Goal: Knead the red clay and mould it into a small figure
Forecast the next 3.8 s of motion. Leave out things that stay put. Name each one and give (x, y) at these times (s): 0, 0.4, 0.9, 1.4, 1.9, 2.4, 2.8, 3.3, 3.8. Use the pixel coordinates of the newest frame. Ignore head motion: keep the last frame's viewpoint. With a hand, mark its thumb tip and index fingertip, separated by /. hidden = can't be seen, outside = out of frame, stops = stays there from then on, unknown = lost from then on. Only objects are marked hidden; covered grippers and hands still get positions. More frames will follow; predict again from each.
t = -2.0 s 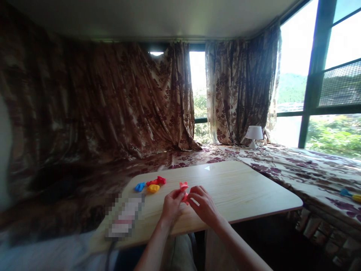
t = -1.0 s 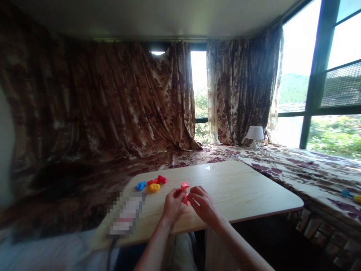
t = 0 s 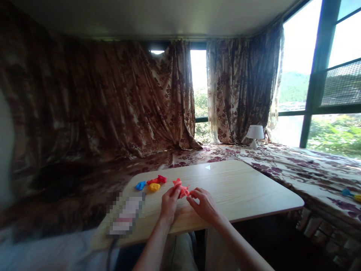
left hand: (181, 187)/(181, 184) (185, 190)/(186, 187) (185, 190)/(186, 188) (184, 189)/(185, 188) (186, 190)/(187, 188) (187, 191)/(186, 192) (185, 188)/(185, 188) (186, 189)/(186, 193) (186, 189)/(185, 194)

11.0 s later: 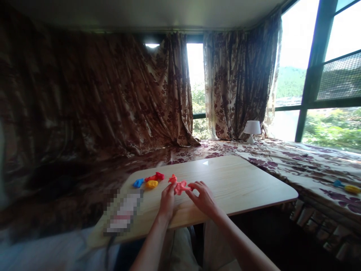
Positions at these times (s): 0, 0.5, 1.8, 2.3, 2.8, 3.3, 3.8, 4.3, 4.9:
coral-red clay figure: (179, 186) (182, 187) (191, 183) (192, 188) (191, 190) (191, 191) (192, 195) (189, 192) (190, 188)
left hand: (177, 182)/(180, 184) (180, 184)/(182, 186) (187, 186)/(189, 183) (185, 185)/(188, 186) (187, 187)/(187, 185) (186, 187)/(188, 184) (188, 189)/(191, 186) (184, 186)/(187, 185) (185, 186)/(187, 183)
right hand: (187, 191)/(187, 190) (189, 189)/(186, 187) (194, 182)/(192, 188) (194, 186)/(191, 186) (192, 189)/(189, 185) (191, 186)/(188, 182) (191, 187)/(189, 190) (191, 184)/(189, 191) (192, 184)/(190, 184)

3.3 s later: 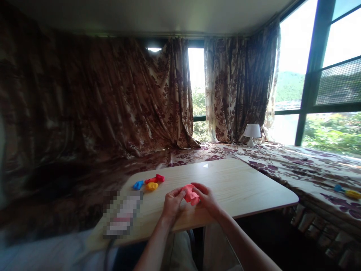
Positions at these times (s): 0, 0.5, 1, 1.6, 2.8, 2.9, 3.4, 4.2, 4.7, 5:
coral-red clay figure: (191, 194) (193, 198) (189, 195) (190, 191) (185, 190) (185, 191) (186, 194) (185, 192) (183, 189) (184, 188)
left hand: (187, 189)/(188, 187) (189, 191)/(191, 188) (185, 188)/(187, 187) (186, 189)/(187, 186) (183, 187)/(185, 187) stops
right hand: (192, 188)/(189, 185) (192, 190)/(189, 192) (192, 187)/(190, 194) (193, 187)/(191, 186) (191, 193)/(187, 187) (189, 195)/(187, 189) (188, 195)/(186, 196) (189, 192)/(188, 191) (187, 196)/(186, 200) (186, 193)/(187, 202)

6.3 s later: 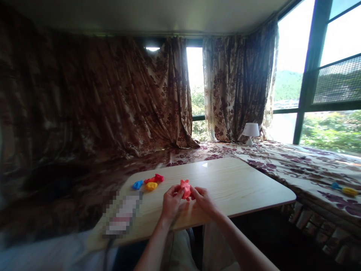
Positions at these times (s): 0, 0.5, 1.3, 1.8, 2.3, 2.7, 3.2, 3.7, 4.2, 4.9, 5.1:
right hand: (191, 188)/(191, 199) (192, 184)/(190, 197) (187, 192)/(191, 201) (187, 195)/(187, 201) (190, 188)/(191, 196) (189, 189)/(190, 197) (187, 192)/(188, 199) (185, 195)/(189, 202) stops

